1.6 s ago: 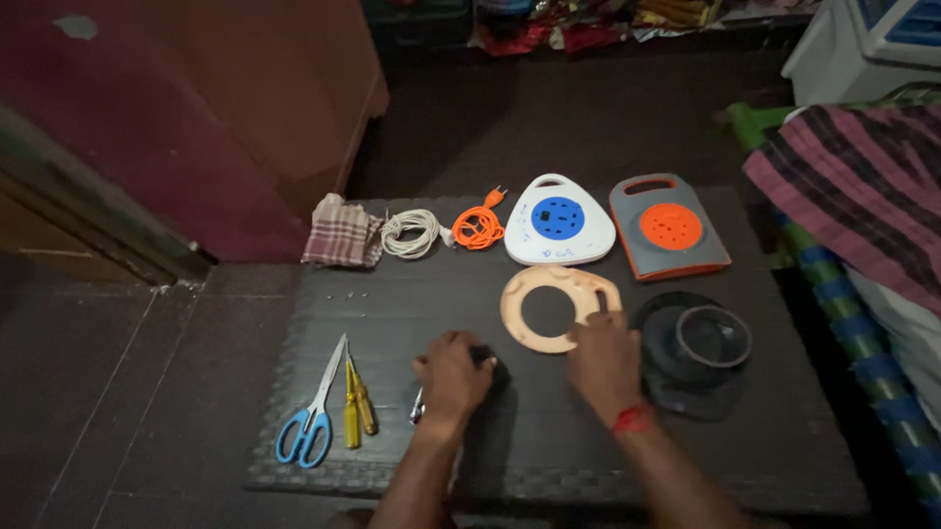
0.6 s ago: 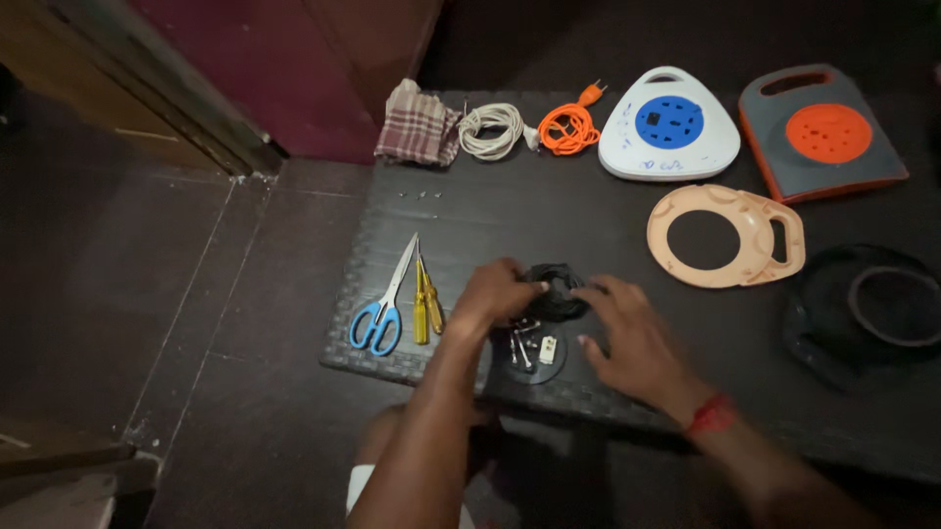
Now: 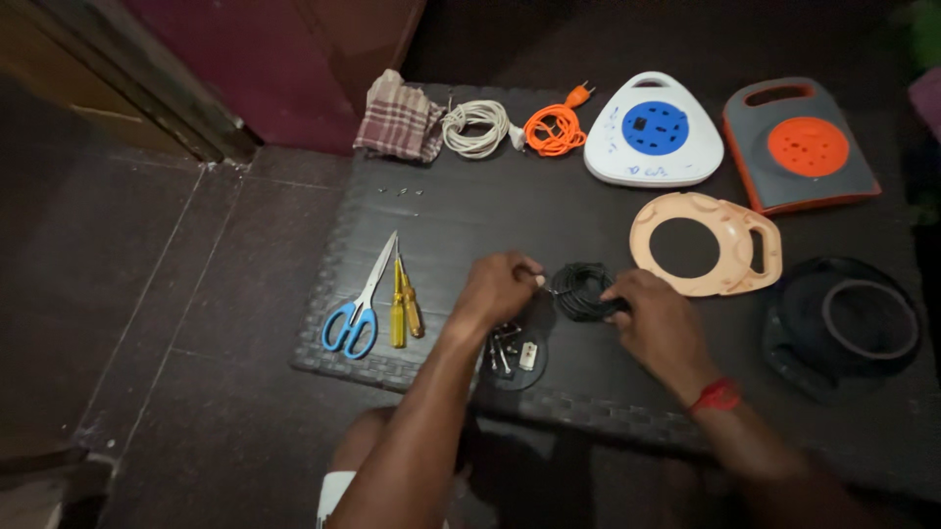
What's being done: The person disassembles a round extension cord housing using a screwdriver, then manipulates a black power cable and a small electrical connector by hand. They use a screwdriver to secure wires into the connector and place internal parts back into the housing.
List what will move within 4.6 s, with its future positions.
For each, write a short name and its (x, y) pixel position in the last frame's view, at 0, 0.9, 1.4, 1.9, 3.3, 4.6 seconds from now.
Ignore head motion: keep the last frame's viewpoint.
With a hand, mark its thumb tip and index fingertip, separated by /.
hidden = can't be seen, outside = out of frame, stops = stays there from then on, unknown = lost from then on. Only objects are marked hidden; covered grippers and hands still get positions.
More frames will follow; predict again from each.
black power cable: (581, 291) (587, 286) (599, 289) (607, 293) (590, 271) (560, 244)
left hand: (533, 277)/(536, 267) (574, 284)/(572, 239) (591, 292)/(599, 267) (587, 280)/(593, 254) (576, 261)/(587, 246) (538, 238)/(552, 223)
right hand: (617, 321)/(608, 298) (612, 294)/(617, 285) (626, 293)/(604, 252) (633, 269)/(624, 256) (661, 252)/(647, 259) (665, 262)/(644, 236)

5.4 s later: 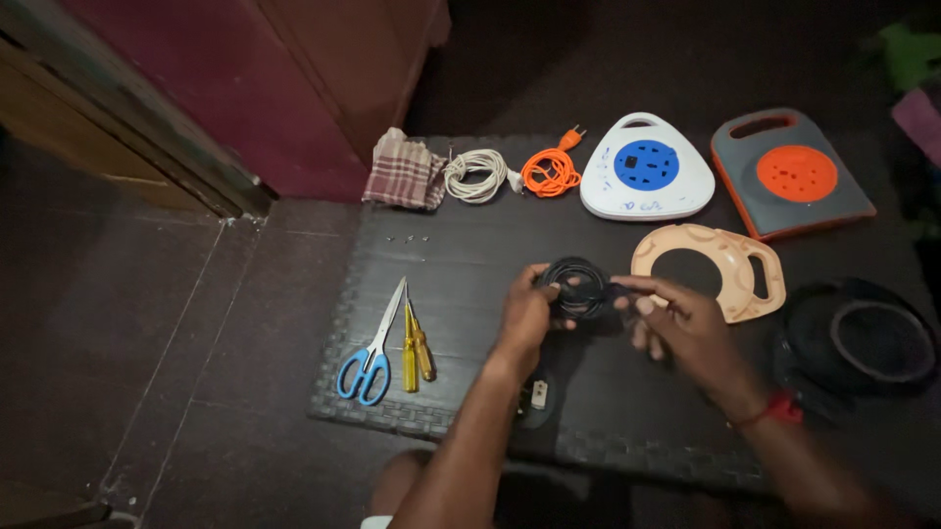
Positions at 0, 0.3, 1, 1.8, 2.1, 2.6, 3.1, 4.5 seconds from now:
black power cable: (576, 288) (590, 291) (581, 290) (546, 277) (538, 292) (521, 310) (524, 339) (528, 371)
left hand: (556, 285)/(563, 269) (574, 290)/(574, 271) (556, 275)/(562, 264) (532, 268)/(540, 268) (517, 286)/(508, 276) (579, 353)/(582, 359) (605, 491)/(605, 499) (632, 516)/(637, 507)
right hand: (637, 305)/(620, 278) (645, 299)/(639, 255) (630, 327)/(628, 303) (705, 286)/(710, 235) (793, 271)/(800, 238) (613, 457)/(648, 453) outside (662, 515)/(650, 500)

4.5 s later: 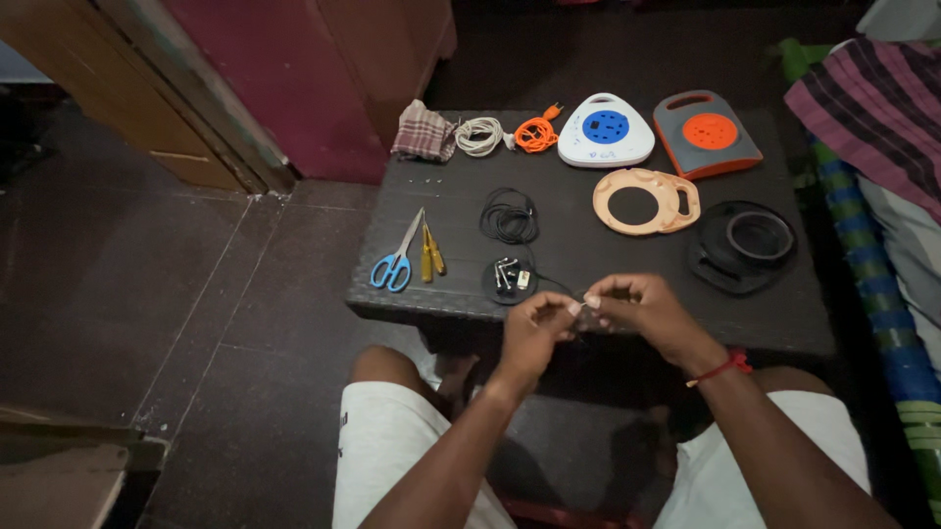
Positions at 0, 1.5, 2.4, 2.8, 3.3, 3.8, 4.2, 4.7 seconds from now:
left hand: (574, 308)/(577, 308) (572, 287)/(574, 283) (575, 294)/(578, 291) (578, 296)/(582, 291) (578, 303)/(583, 298) (585, 300)/(582, 291) stops
right hand: (591, 302)/(586, 303) (639, 284)/(632, 283) (593, 301)/(594, 293) (595, 302)/(595, 278) (594, 302)/(593, 291) (599, 301)/(595, 301) (608, 303)/(600, 295) (596, 299)/(592, 289)

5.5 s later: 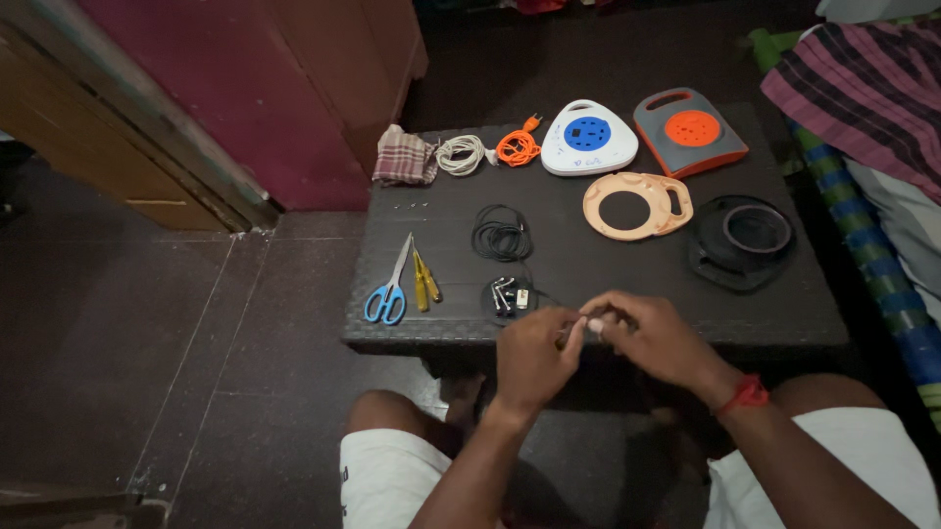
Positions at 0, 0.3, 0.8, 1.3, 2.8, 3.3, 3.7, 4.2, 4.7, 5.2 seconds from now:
left hand: (584, 321)/(578, 316) (581, 323)/(575, 320) (577, 318)/(573, 316) (585, 323)/(580, 317) (584, 314)/(591, 316) (476, 308)/(470, 296) (523, 314)/(479, 287) (522, 324)/(499, 297) (529, 309)/(515, 284) (523, 311)/(501, 282)
right hand: (595, 326)/(588, 315) (598, 320)/(596, 309) (597, 325)/(593, 320) (611, 317)/(625, 328) (622, 269)/(609, 276) (599, 278)/(587, 282) (563, 310)/(562, 303) (563, 310)/(566, 304) (565, 302)/(561, 292) (570, 295)/(568, 288)

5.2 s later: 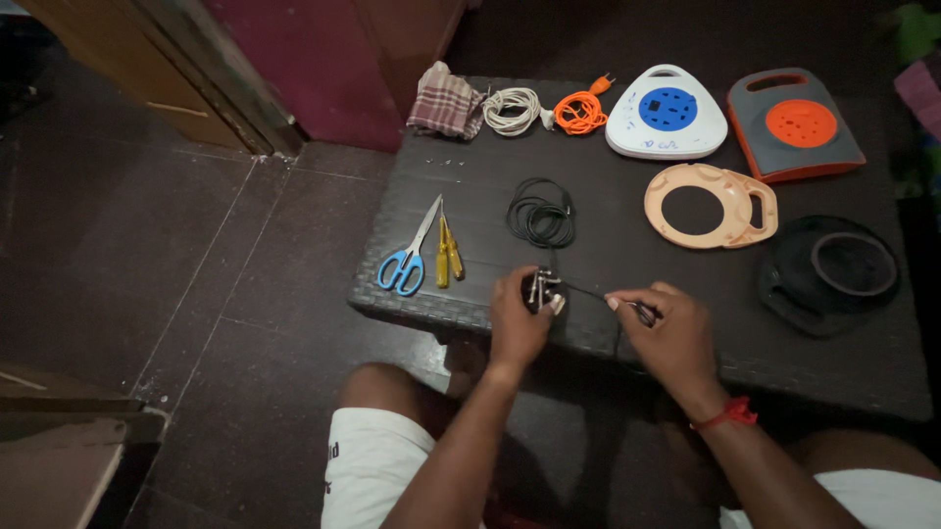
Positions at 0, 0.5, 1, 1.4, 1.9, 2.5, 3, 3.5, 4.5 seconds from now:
left hand: (553, 305)/(534, 268) (588, 300)/(586, 295) (591, 303)/(594, 299) (593, 314)/(593, 310) (593, 319)/(595, 320) (597, 306)/(602, 312) (603, 310)/(605, 310) (596, 305)/(601, 305) (593, 304)/(599, 306)
right hand: (615, 303)/(613, 294) (613, 305)/(612, 298) (604, 314)/(605, 313) (615, 325)/(588, 302) (606, 327)/(600, 313) (619, 313)/(614, 300) (618, 311)/(616, 303) (604, 318)/(601, 294) (604, 323)/(602, 287)

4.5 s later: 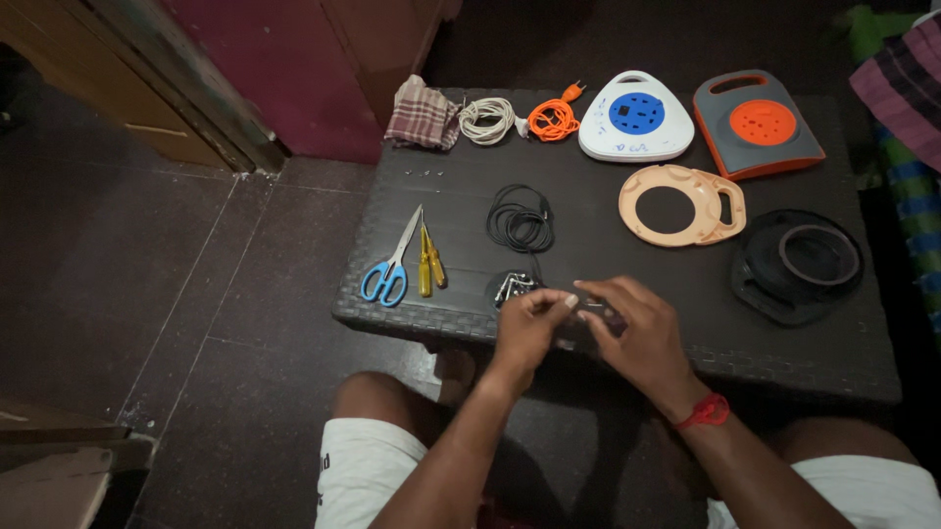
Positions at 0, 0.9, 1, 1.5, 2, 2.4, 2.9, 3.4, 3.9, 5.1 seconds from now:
round dark socket plate with terminals: (515, 289) (515, 289) (515, 289) (515, 289) (515, 289) (515, 289) (515, 289) (515, 289) (515, 289) (560, 299)
left hand: (573, 300)/(579, 302) (576, 309)/(578, 303) (579, 309)/(579, 303) (581, 309)/(583, 303) (577, 301)/(573, 298) (570, 317)/(578, 325) (562, 328)/(571, 338) (565, 315)/(575, 308) (540, 320)/(492, 267) (564, 309)/(547, 274)
right hand: (583, 318)/(579, 283) (594, 308)/(591, 302) (596, 307)/(592, 301) (595, 313)/(589, 308) (592, 310)/(589, 304) (583, 324)/(583, 312) (578, 337)/(576, 325) (598, 318)/(589, 325) (598, 309)/(592, 310) (597, 303)/(595, 296)

